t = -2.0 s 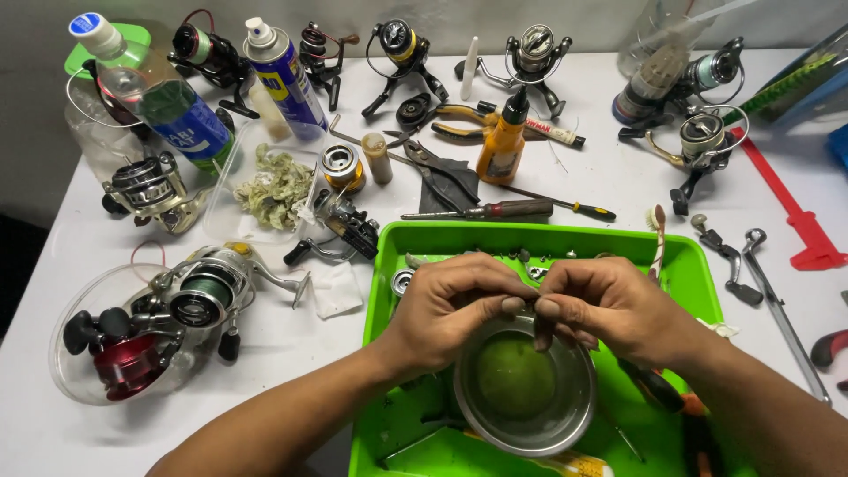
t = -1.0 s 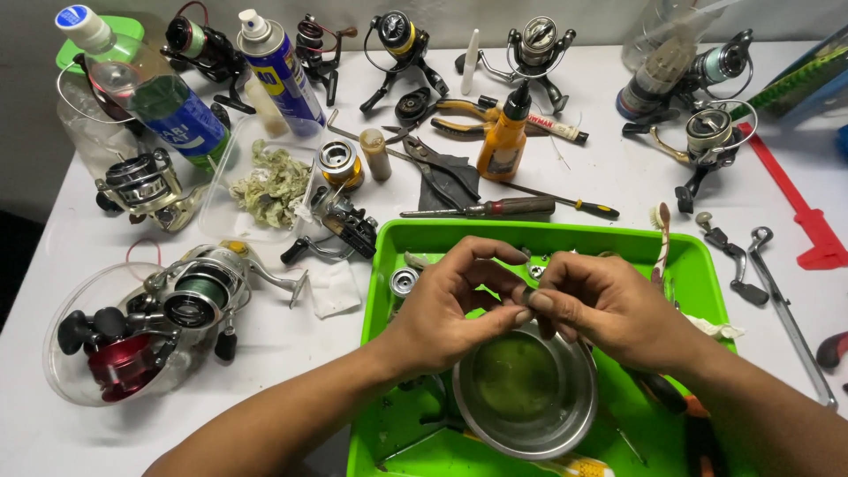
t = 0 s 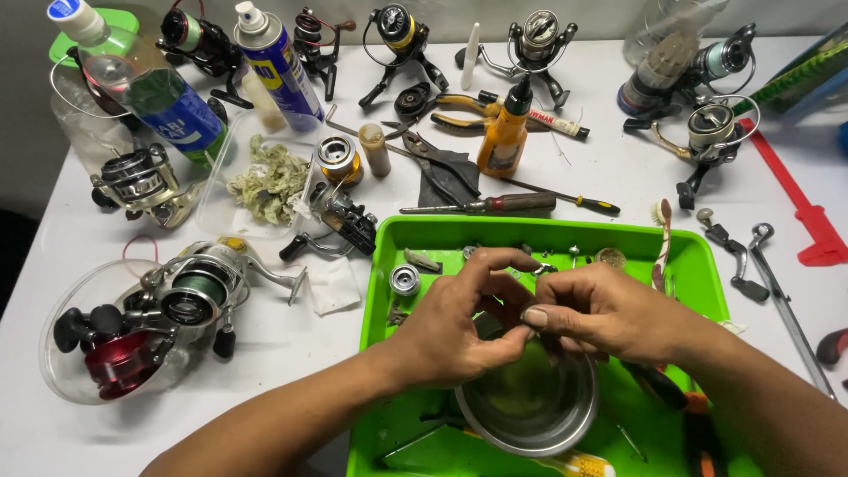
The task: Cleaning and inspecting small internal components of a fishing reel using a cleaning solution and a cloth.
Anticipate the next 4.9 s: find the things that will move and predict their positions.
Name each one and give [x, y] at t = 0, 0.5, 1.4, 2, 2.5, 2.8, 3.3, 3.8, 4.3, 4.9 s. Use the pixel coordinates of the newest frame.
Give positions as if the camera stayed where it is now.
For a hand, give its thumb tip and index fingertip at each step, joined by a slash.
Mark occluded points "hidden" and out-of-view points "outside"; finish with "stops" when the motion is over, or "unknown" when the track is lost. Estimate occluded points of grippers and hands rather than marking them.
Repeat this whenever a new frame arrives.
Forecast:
small metal reel bearing: [531, 331] [530, 309] [528, 301] [529, 309] [531, 316] [533, 321] [531, 306] [529, 308] [529, 318] [526, 309]
small dark gray cleaning scrap: [523, 318] [542, 315] [532, 295] [534, 308] [535, 315] [537, 319] [549, 300] [533, 299] [532, 308] [528, 300]
left hand: [526, 330]/[534, 260] [523, 315]/[520, 253] [525, 307]/[511, 243] [520, 313]/[513, 261] [522, 318]/[514, 265] [522, 325]/[515, 271] [521, 314]/[518, 274] [522, 316]/[510, 264] [527, 322]/[518, 271] [524, 315]/[514, 261]
right hand: [532, 320]/[551, 341] [542, 302]/[545, 328] [533, 287]/[535, 321] [535, 316]/[541, 330] [537, 327]/[544, 341] [539, 330]/[554, 343] [554, 291]/[566, 315] [535, 306]/[557, 327] [532, 310]/[555, 334] [531, 303]/[548, 328]

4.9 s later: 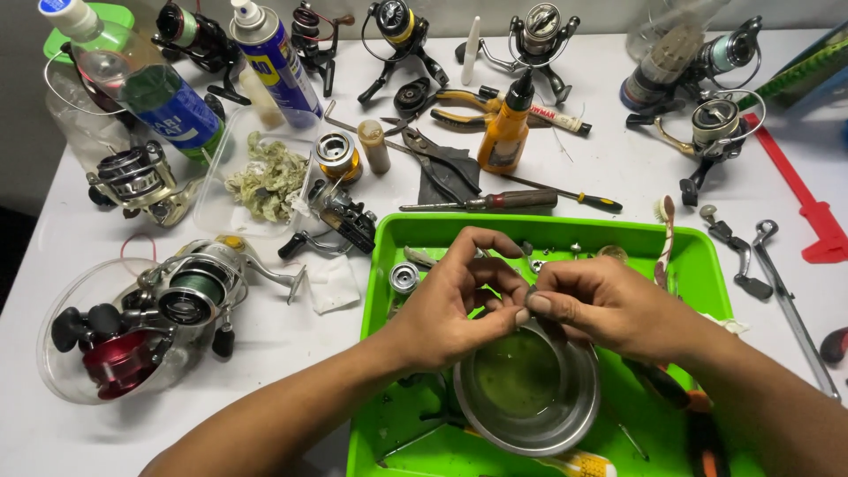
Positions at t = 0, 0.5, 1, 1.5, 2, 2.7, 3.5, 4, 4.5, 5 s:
small metal reel bearing: [527, 309] [528, 309] [531, 313] [534, 316] [524, 294] [531, 311] [532, 316] [533, 312] [524, 289] [526, 292]
small dark gray cleaning scrap: [529, 299] [530, 295] [533, 300] [536, 306] [546, 290] [529, 300] [527, 300] [530, 298] [555, 292] [540, 296]
left hand: [525, 315]/[515, 261] [529, 316]/[522, 257] [525, 330]/[539, 266] [531, 323]/[519, 266] [523, 301]/[521, 262] [528, 318]/[513, 262] [532, 320]/[516, 263] [530, 317]/[512, 259] [518, 299]/[518, 278] [518, 300]/[518, 259]
right hand: [532, 303]/[549, 328] [533, 297]/[559, 319] [526, 317]/[553, 337] [539, 308]/[553, 331] [549, 281]/[564, 310] [533, 301]/[551, 329] [532, 300]/[549, 332] [535, 300]/[549, 329] [559, 268]/[545, 276] [545, 289]/[549, 292]

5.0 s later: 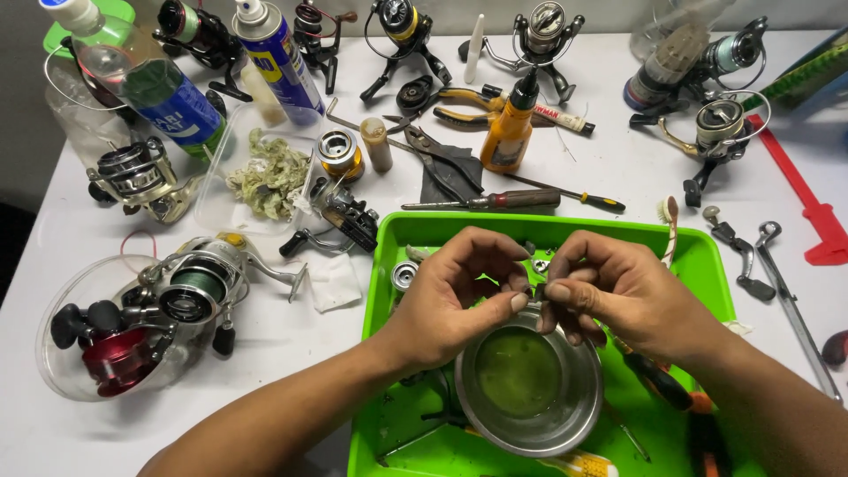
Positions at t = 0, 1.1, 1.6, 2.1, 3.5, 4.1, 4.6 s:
small metal reel bearing: [530, 291] hidden hidden [535, 320] hidden hidden [537, 314]
small dark gray cleaning scrap: [543, 295] [524, 305] [525, 305] [530, 306] [525, 310] [536, 311] [542, 303]
left hand: [522, 299]/[522, 258] [528, 321]/[530, 267] stops
right hand: [549, 288]/[553, 291] [526, 307]/[558, 331] [530, 309]/[555, 334] [538, 311]/[550, 339] [528, 314]/[570, 331] [541, 315]/[560, 346] [549, 304]/[566, 335]

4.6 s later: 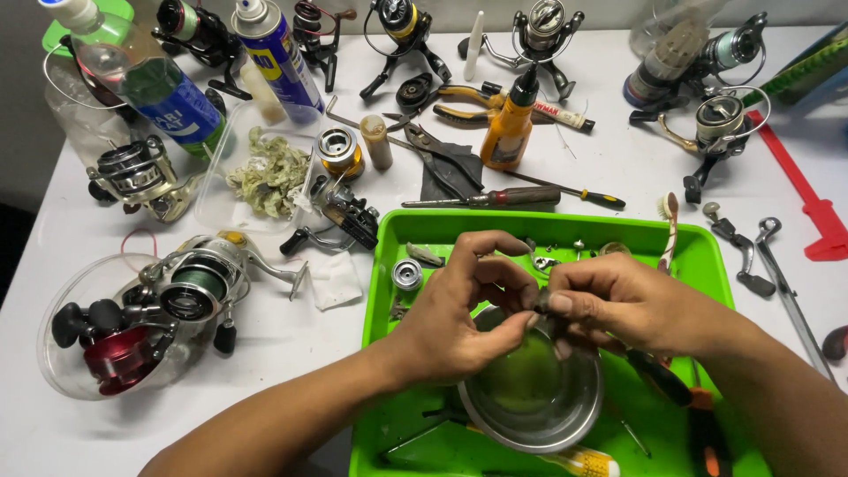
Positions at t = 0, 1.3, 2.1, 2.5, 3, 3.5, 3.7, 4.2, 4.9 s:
small metal reel bearing: [538, 310] [527, 292] [532, 309] [534, 300] [536, 311] [537, 322] [539, 323] [537, 303] [535, 311]
small dark gray cleaning scrap: [543, 299] [555, 279] [533, 298] [540, 290] [527, 304] [535, 310] [537, 310] [546, 306] [538, 303]
left hand: [531, 320]/[521, 253] [523, 302]/[507, 246] [531, 321]/[528, 254] [530, 314]/[525, 247] [525, 319]/[536, 257] [527, 327]/[539, 259] [527, 328]/[539, 261] [526, 306]/[524, 235] [530, 316]/[528, 244]
right hand: [550, 301]/[567, 332] [562, 273]/[565, 303] [540, 301]/[553, 322] [541, 295]/[550, 325] [530, 309]/[559, 333] [536, 314]/[563, 338] [538, 315]/[568, 338] [545, 309]/[568, 332] [538, 306]/[557, 331]

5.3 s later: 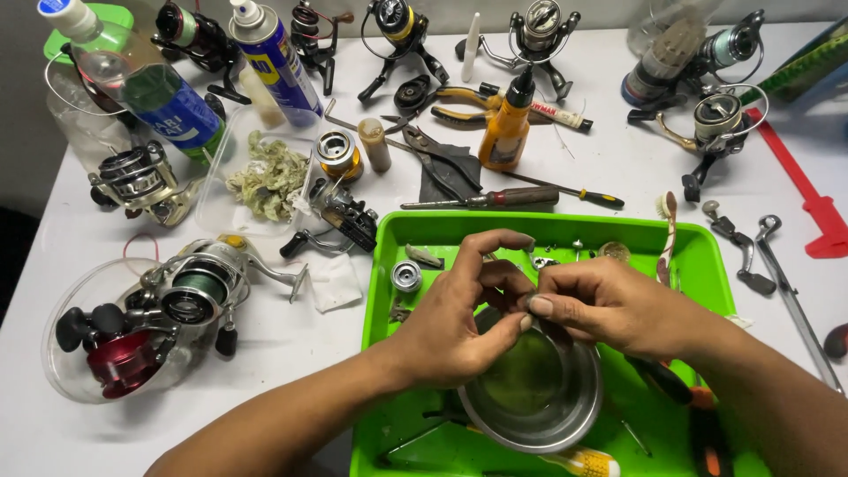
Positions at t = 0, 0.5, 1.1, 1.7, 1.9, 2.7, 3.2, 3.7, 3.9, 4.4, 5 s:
small metal reel bearing: [529, 314] [528, 310] [530, 312] [530, 290] [531, 295] [530, 285] [531, 274] [529, 279] [529, 283] stops
small dark gray cleaning scrap: [526, 302] [530, 301] [527, 300] [543, 290] [543, 296] [553, 293] [552, 268] [534, 282] [538, 284] [533, 286] [534, 294]
left hand: [525, 316]/[528, 244] [529, 314]/[523, 239] [527, 315]/[524, 240] [522, 304]/[512, 239] [525, 304]/[516, 239] [519, 291]/[538, 277] [517, 279]/[533, 274] [519, 280]/[529, 285] [522, 285]/[525, 295] stops
right hand: [532, 305]/[562, 330] [532, 305]/[558, 329] [533, 304]/[557, 333] [544, 302]/[539, 279] [543, 306]/[542, 287] [566, 301]/[564, 276] [559, 270]/[567, 271] [531, 291]/[546, 298] [528, 297]/[549, 307] [534, 292]/[558, 296] [537, 297]/[540, 294]

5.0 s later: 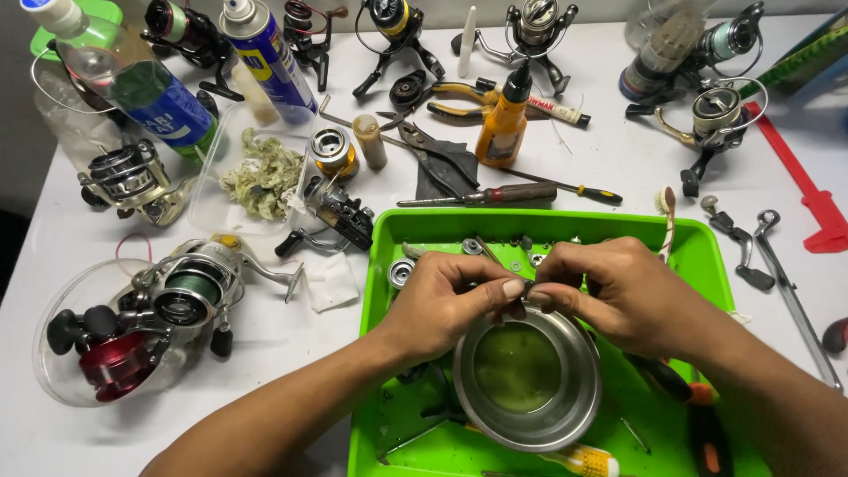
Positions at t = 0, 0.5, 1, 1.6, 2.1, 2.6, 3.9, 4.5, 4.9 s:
small metal reel bearing: [527, 286] [528, 288] [530, 285] [531, 301] [532, 305] [533, 312] [537, 330] [534, 317] [533, 322]
small dark gray cleaning scrap: [533, 293] [534, 294] [540, 272] [529, 288] [536, 298] [533, 302] [536, 321] [539, 309] [529, 310]
left hand: [522, 285]/[525, 300] [522, 287]/[525, 295] [519, 281]/[524, 297] [530, 309]/[530, 302] [530, 312]/[526, 307] [533, 320]/[532, 315] [540, 339]/[530, 338] [530, 323]/[534, 316] [536, 326]/[528, 324]
right hand: [536, 295]/[539, 292] [537, 301]/[535, 293] [545, 278]/[551, 299] [529, 293]/[547, 315] [533, 297]/[556, 319] [534, 304]/[557, 330] [540, 327]/[564, 351] [551, 306]/[572, 335] [538, 311]/[560, 335]

